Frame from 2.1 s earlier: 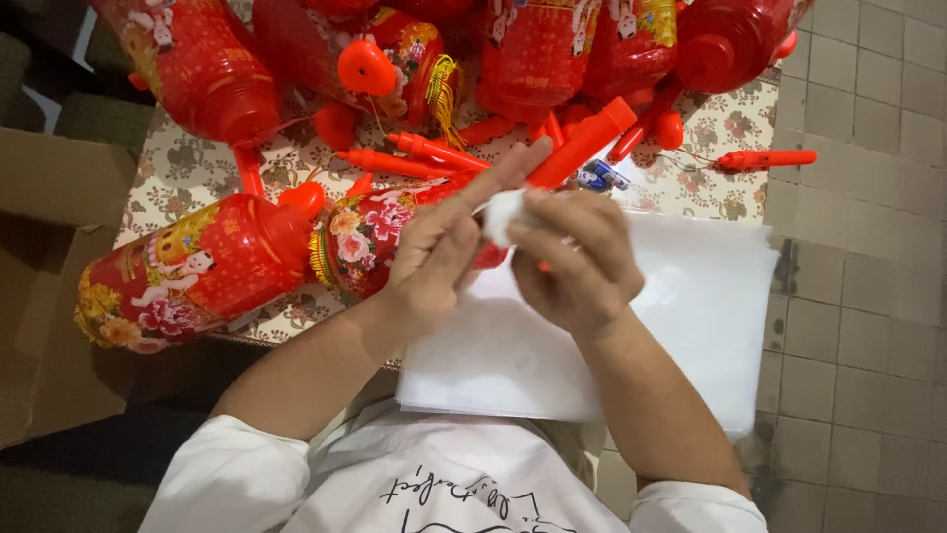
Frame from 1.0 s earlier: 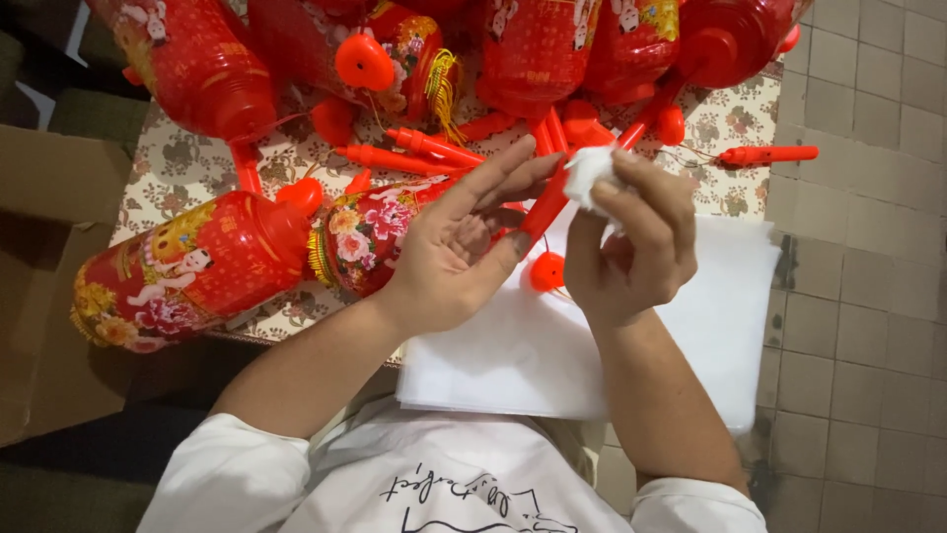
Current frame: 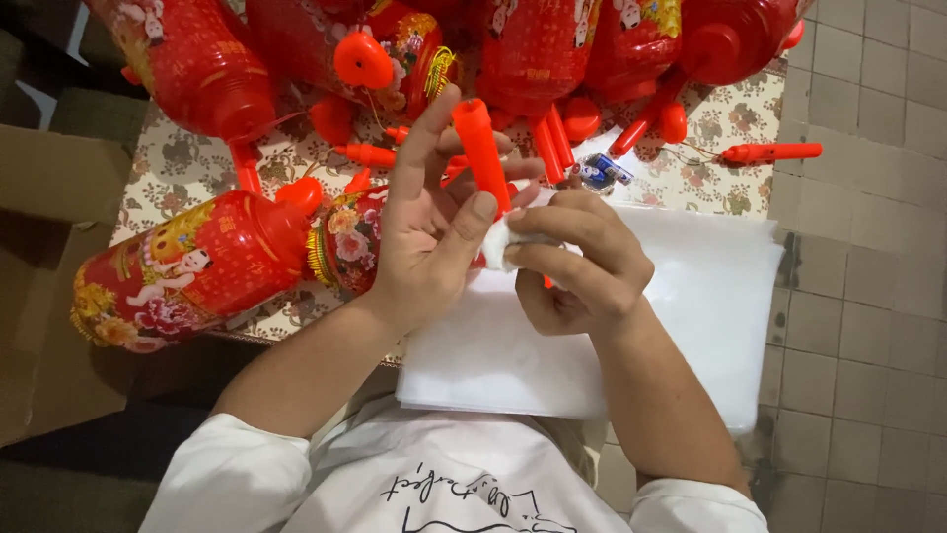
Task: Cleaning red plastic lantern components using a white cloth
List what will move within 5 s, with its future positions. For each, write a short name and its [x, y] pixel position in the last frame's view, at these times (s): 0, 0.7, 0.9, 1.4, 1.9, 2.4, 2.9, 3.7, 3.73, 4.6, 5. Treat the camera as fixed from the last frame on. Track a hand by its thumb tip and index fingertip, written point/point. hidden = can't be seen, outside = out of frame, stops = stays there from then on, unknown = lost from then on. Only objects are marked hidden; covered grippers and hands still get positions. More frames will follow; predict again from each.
white cloth: [502, 244] [512, 226] [525, 218] [537, 224] [546, 221] [529, 220] [571, 207] [595, 207] [598, 207] [587, 201] [570, 198]
red plastic handle tube: [484, 163] [467, 177] [444, 177] [449, 173] [460, 173] [481, 152] [555, 175] [557, 189] [557, 189] [547, 191] [533, 186]
left hand: [488, 194]/[450, 99] [474, 199]/[489, 174] [446, 189]/[460, 167] [439, 181]/[460, 169] [454, 190]/[472, 149] [489, 200]/[494, 151] [528, 227]/[542, 175] [533, 241]/[544, 163] [533, 240]/[543, 163] [517, 233]/[539, 167] [513, 225]/[532, 153]
right hand: [540, 239]/[517, 254] [537, 228]/[532, 235] [550, 230]/[548, 229] [531, 221]/[564, 241] [545, 220]/[567, 232] [534, 223]/[545, 233] [561, 213]/[587, 215] [565, 218]/[616, 203] [570, 215]/[618, 201] [573, 205]/[590, 195] [550, 200]/[572, 206]

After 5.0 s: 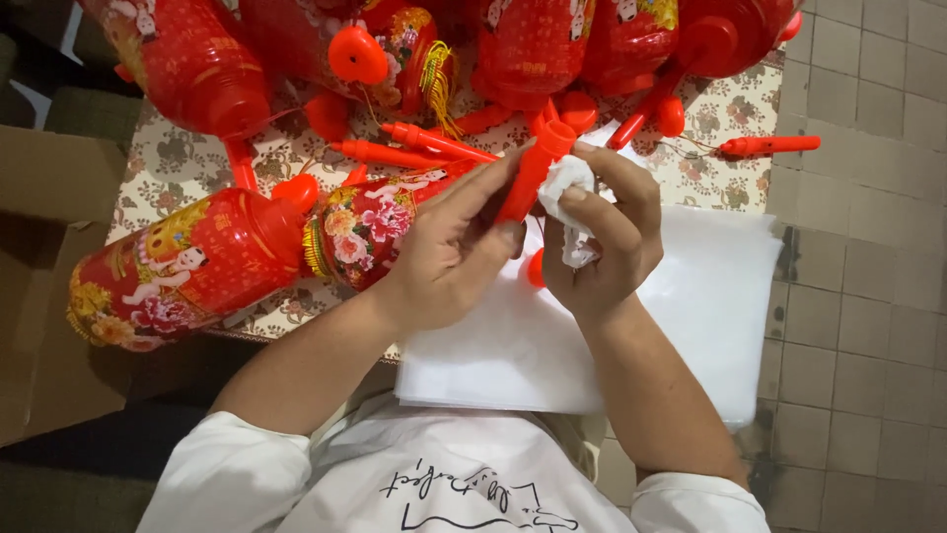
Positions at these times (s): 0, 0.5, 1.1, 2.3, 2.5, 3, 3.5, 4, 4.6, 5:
white cloth: [567, 192] [535, 215] [559, 206] [568, 204] [561, 209] [549, 237] [550, 212] [525, 250] [541, 235] [548, 239]
red plastic handle tube: [530, 181] [531, 165] [525, 187] [530, 188] [527, 190] [526, 176] [514, 166] [513, 146] [547, 158] [549, 184]
left hand: [509, 221]/[529, 147] [490, 212]/[516, 148] [483, 207]/[521, 160] [502, 237]/[531, 143] [509, 225]/[538, 156] [505, 217]/[533, 163] [500, 209]/[496, 133] [504, 204]/[490, 117] [516, 222]/[529, 146] [522, 230]/[539, 164]
right hand: [547, 195]/[568, 201] [517, 218]/[533, 211] [541, 207]/[555, 195] [568, 200]/[569, 205] [559, 203]/[569, 206] [535, 233]/[558, 219] [540, 212]/[555, 207] [521, 264]/[528, 236] [534, 241]/[555, 228] [534, 251]/[565, 235]

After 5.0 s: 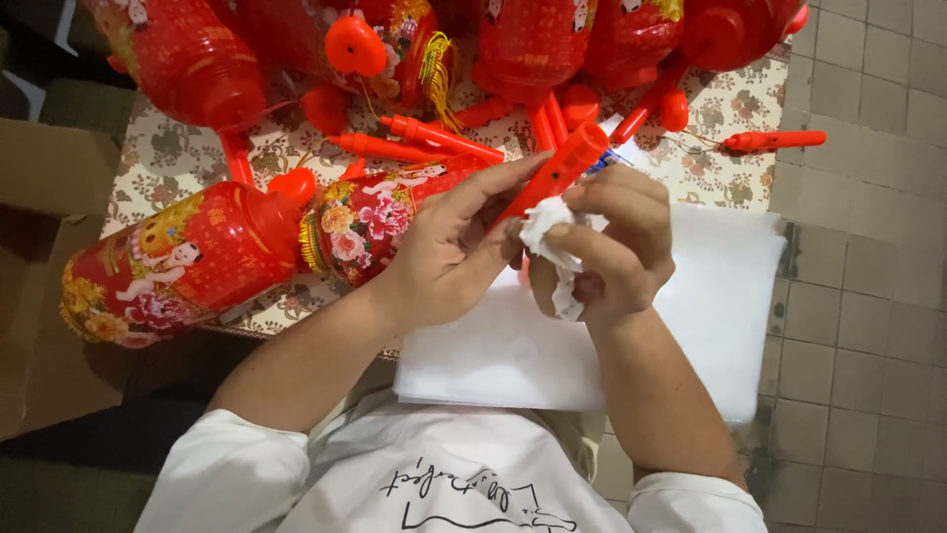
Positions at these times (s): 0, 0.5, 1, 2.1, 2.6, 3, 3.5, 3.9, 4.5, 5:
white cloth: [549, 235] [603, 210] [606, 205] [585, 203] [597, 202] [554, 212] [572, 176] [562, 162] [592, 174] [557, 194]
red plastic handle tube: [550, 179] [544, 192] [541, 191] [532, 181] [528, 180] [523, 175] [504, 161] [503, 157] [524, 163] [535, 180]
left hand: [523, 226]/[540, 159] [526, 228]/[541, 166] [524, 227]/[532, 170] [516, 214]/[527, 163] [519, 220]/[519, 156] [514, 219]/[511, 155] [505, 204]/[495, 136] [504, 201]/[494, 134] [502, 205]/[509, 142] [519, 224]/[532, 192]
right hand: [535, 248]/[567, 232] [587, 197]/[618, 214] [602, 191]/[617, 204] [585, 185]/[591, 173] [594, 182]/[606, 178] [556, 199]/[556, 187] [580, 173]/[570, 161] [569, 209]/[564, 141] [596, 176]/[613, 156] [561, 198]/[568, 205]

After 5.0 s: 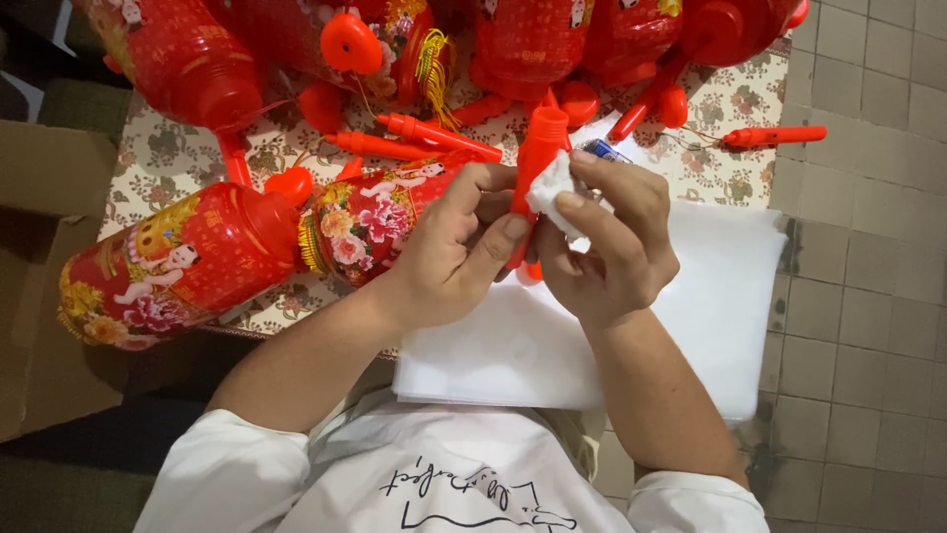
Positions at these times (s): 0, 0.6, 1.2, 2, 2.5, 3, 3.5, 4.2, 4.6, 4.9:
white cloth: [556, 192] [557, 184] [579, 171] [554, 195] [547, 194] [557, 192] [567, 188] [540, 213] [561, 190] [559, 185]
right hand: [561, 196]/[567, 204] [547, 196]/[539, 197] [568, 183]/[576, 181] [560, 195]/[555, 202] [558, 191]/[545, 204] [559, 196]/[552, 203] [571, 191]/[572, 194] [552, 207]/[548, 216] [564, 197]/[559, 206] [563, 189]/[556, 202]

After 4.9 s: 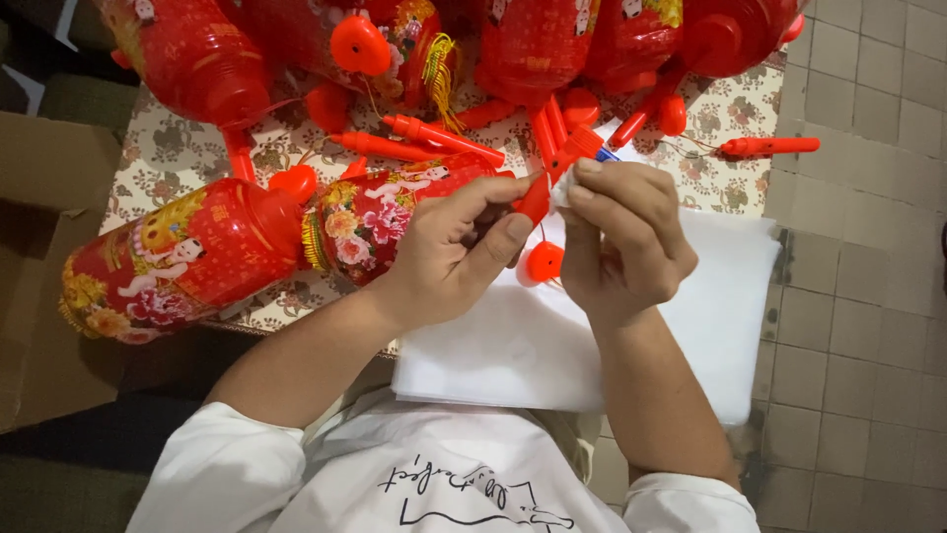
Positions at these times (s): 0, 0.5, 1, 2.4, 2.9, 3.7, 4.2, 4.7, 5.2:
white cloth: [564, 187] [659, 144] [607, 170] hidden [573, 213] [629, 170] [679, 132] [747, 135] [627, 157]
red plastic handle tube: [550, 178] [499, 157] [496, 175] [584, 196] [528, 152] [513, 157] [502, 160] stops
small red screw cap: hidden hidden [616, 276] [616, 276] [616, 276] [616, 276] [616, 276] [625, 241] [605, 151]
red heart-shaped piece on a wire: [545, 262] [545, 262] [545, 262] [545, 262] [545, 262] [545, 262] [545, 262] [556, 251] [575, 234]
left hand: [518, 222]/[539, 194] [476, 196]/[505, 151] [499, 204]/[490, 165] [543, 207]/[554, 174] [469, 137]/[469, 143] [518, 230]/[525, 238] [588, 311]/[582, 265] [593, 258]/[599, 254] [594, 182]/[602, 135]
right hand: [567, 191]/[560, 203] [668, 151]/[670, 136] [592, 173]/[575, 165] [610, 203]/[606, 201] [622, 202]/[587, 199] [612, 206]/[596, 200] [707, 125]/[725, 148] [740, 159]/[761, 168] [624, 172]/[634, 167]

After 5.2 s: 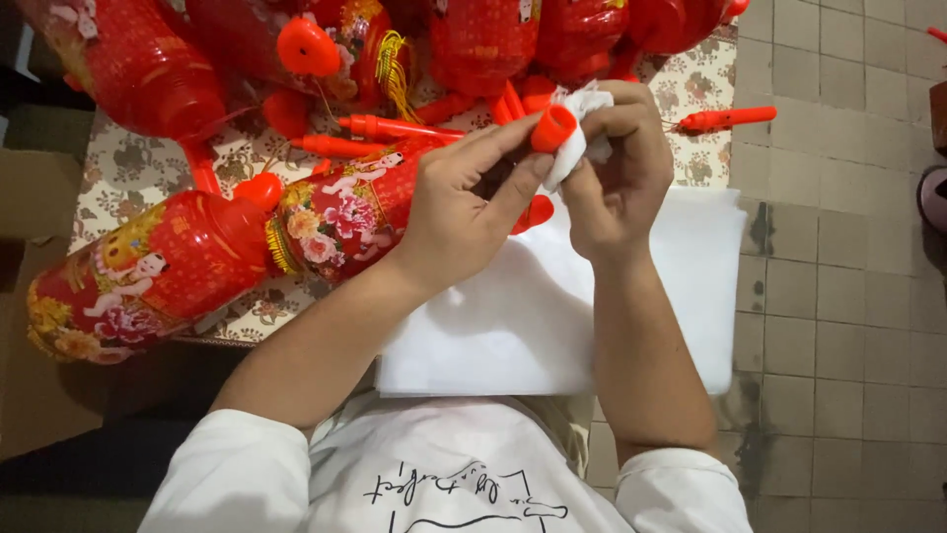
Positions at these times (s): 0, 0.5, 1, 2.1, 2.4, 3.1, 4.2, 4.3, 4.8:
white cloth: [574, 133] [577, 122] [585, 134] [548, 140] [529, 172] [492, 309] [520, 168] [528, 138] [530, 90]
small red screw cap: [553, 129] [549, 122] [553, 134] [519, 142] [519, 166] [476, 310] [501, 159] [510, 129] [506, 81]
red heart-shaped piece on a wire: [533, 213] [524, 205] [529, 200] [505, 216] [510, 248] [435, 292] [489, 238] [494, 211] [513, 174]
left hand: [545, 160]/[550, 114] [521, 144]/[540, 98] [511, 158]/[549, 98] [512, 161]/[515, 117] [525, 175]/[523, 139] [476, 317]/[468, 300] [514, 178]/[505, 137] [523, 144]/[516, 111] [519, 107]/[507, 69]
right hand: [573, 147]/[583, 142] [543, 160]/[582, 139] [530, 155]/[577, 150] [518, 147]/[556, 129] [512, 164]/[522, 147] [493, 286]/[476, 295] [494, 160]/[502, 137] [507, 123]/[506, 110] [536, 116]/[515, 60]

